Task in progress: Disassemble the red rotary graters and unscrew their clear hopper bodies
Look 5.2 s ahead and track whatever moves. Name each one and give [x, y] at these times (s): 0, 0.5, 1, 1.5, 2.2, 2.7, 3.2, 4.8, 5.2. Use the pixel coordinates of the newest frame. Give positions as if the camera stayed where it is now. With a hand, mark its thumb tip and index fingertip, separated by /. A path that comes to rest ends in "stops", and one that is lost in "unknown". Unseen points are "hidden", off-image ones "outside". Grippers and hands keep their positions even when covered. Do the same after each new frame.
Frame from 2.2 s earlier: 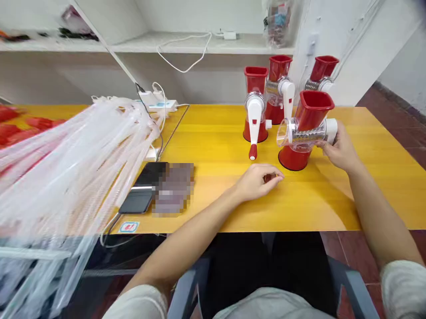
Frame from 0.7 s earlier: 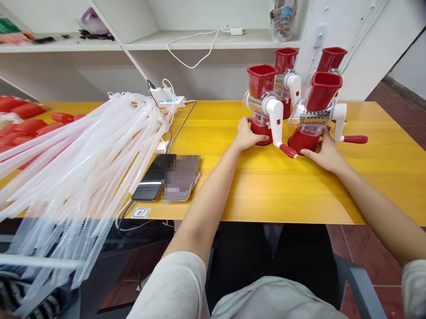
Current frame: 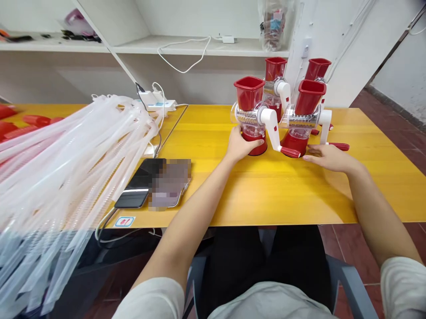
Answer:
red grater suction base: [254, 144] [261, 177] [262, 180] stops
clear hopper body: [249, 114] [256, 153] [259, 156] [258, 156] [256, 156] [258, 148] stops
red food pusher: [249, 92] [257, 127] [259, 133] [259, 133] [258, 129] [255, 75] [243, 112] [208, 119] [208, 119]
perforated metal grating drum: [248, 116] [257, 157] stops
white crank with red grip: [274, 134] [291, 166] stops
left hand: [262, 141]/[249, 127] [276, 183]/[246, 158] [222, 146]/[225, 112] [240, 136]/[256, 141] [234, 136]/[255, 141] [225, 118]/[243, 123] [236, 122]/[234, 112] [208, 89]/[227, 98] [241, 159]/[253, 137]
right hand: [301, 157]/[302, 151] [297, 131]/[297, 106] [290, 150]/[272, 143] [295, 127]/[280, 121] [251, 140]/[241, 99] [259, 87]/[284, 40] [247, 108]/[250, 96] [328, 78]/[331, 61] [280, 139]/[271, 124]

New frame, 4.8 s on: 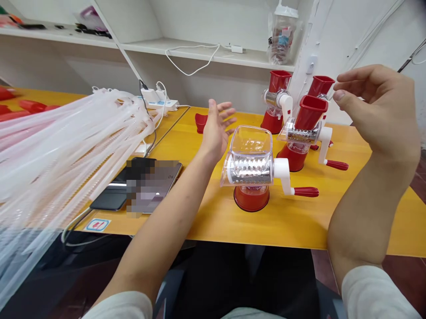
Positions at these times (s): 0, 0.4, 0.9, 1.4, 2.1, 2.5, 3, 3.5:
clear hopper body: [250, 161] [250, 161] [260, 153] stops
perforated metal grating drum: [251, 169] [251, 169] [259, 162] stops
left hand: [207, 96]/[227, 106] [230, 174]/[248, 149] [243, 155]/[238, 152] [247, 175]/[245, 173] stops
right hand: [329, 98]/[334, 83] [274, 157]/[267, 139] [288, 189]/[278, 171] [293, 178]/[278, 191] [297, 184]/[283, 192] [296, 178]/[283, 186] [293, 180]/[283, 187] [286, 178]/[281, 183]

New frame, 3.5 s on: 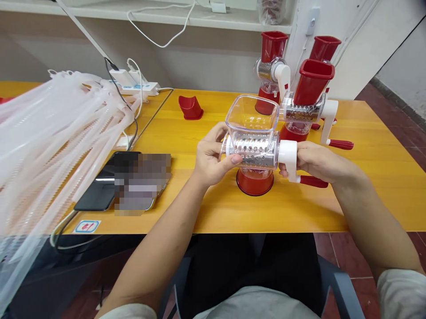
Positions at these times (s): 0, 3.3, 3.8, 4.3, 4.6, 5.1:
perforated metal grating drum: [254, 150] [211, 101] [213, 103] [213, 103] [212, 98] [183, 117]
white crank with red grip: [292, 167] [363, 165] stops
left hand: [242, 163]/[238, 161] [226, 109]/[207, 100] unknown
right hand: [286, 164]/[281, 169] [274, 177]/[275, 171] [274, 177]/[275, 171] stops

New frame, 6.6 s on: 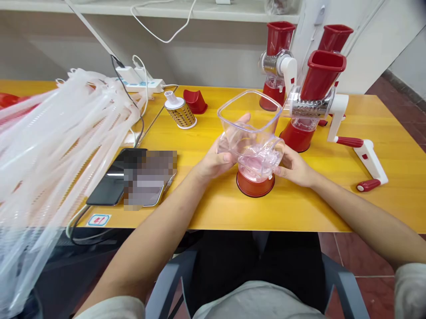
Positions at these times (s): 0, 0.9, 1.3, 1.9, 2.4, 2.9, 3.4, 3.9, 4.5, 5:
red grater suction base: [256, 183] [255, 184] [254, 184] [255, 183] [258, 172] [260, 166] [260, 161] stops
clear hopper body: [252, 137] [251, 139] [250, 138] [250, 137] [255, 126] [223, 102] [180, 92] [164, 95] [163, 113] [170, 113]
left hand: [230, 158]/[249, 121] [227, 160]/[249, 123] [230, 163]/[250, 126] [235, 172]/[240, 128] [247, 159]/[236, 123] [217, 141]/[221, 115] [165, 101]/[194, 107] [154, 103]/[183, 103] [156, 120]/[186, 114] [168, 119]/[193, 116]
right hand: [272, 173]/[262, 147] [267, 187]/[255, 153] [267, 188]/[256, 153] [265, 185]/[258, 153] [260, 173]/[268, 146] stops

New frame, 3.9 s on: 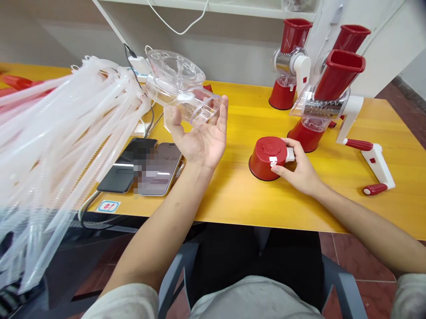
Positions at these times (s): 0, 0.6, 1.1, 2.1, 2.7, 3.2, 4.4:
red grater suction base: [268, 159] [268, 158] [268, 159] [268, 159] [268, 158] [268, 159] [206, 154]
clear hopper body: [183, 87] [177, 105] [184, 105] [181, 108] [171, 113] [174, 115] [168, 109]
left hand: [172, 94]/[199, 95] [170, 111]/[198, 107] [181, 111]/[205, 110] [192, 118]/[204, 115] [227, 132]/[221, 123] [176, 122]/[163, 91] [256, 92]/[261, 102]
right hand: [269, 168]/[278, 142] [269, 168]/[278, 142] [269, 169]/[278, 142] [269, 168]/[278, 142] [269, 168]/[278, 141] [270, 168]/[278, 142] [272, 164]/[267, 130]

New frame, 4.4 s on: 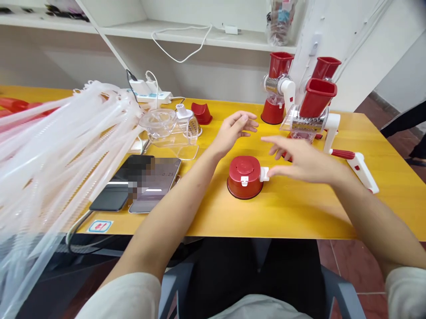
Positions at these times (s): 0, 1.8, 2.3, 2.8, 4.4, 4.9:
red food pusher: [317, 97] [317, 97] [317, 96] [359, 49] hidden [224, 114]
left hand: [249, 113]/[254, 120] [283, 163]/[284, 155] [280, 159]/[279, 160] [287, 158]/[272, 139] [247, 140]/[262, 139] [247, 140]/[261, 141]

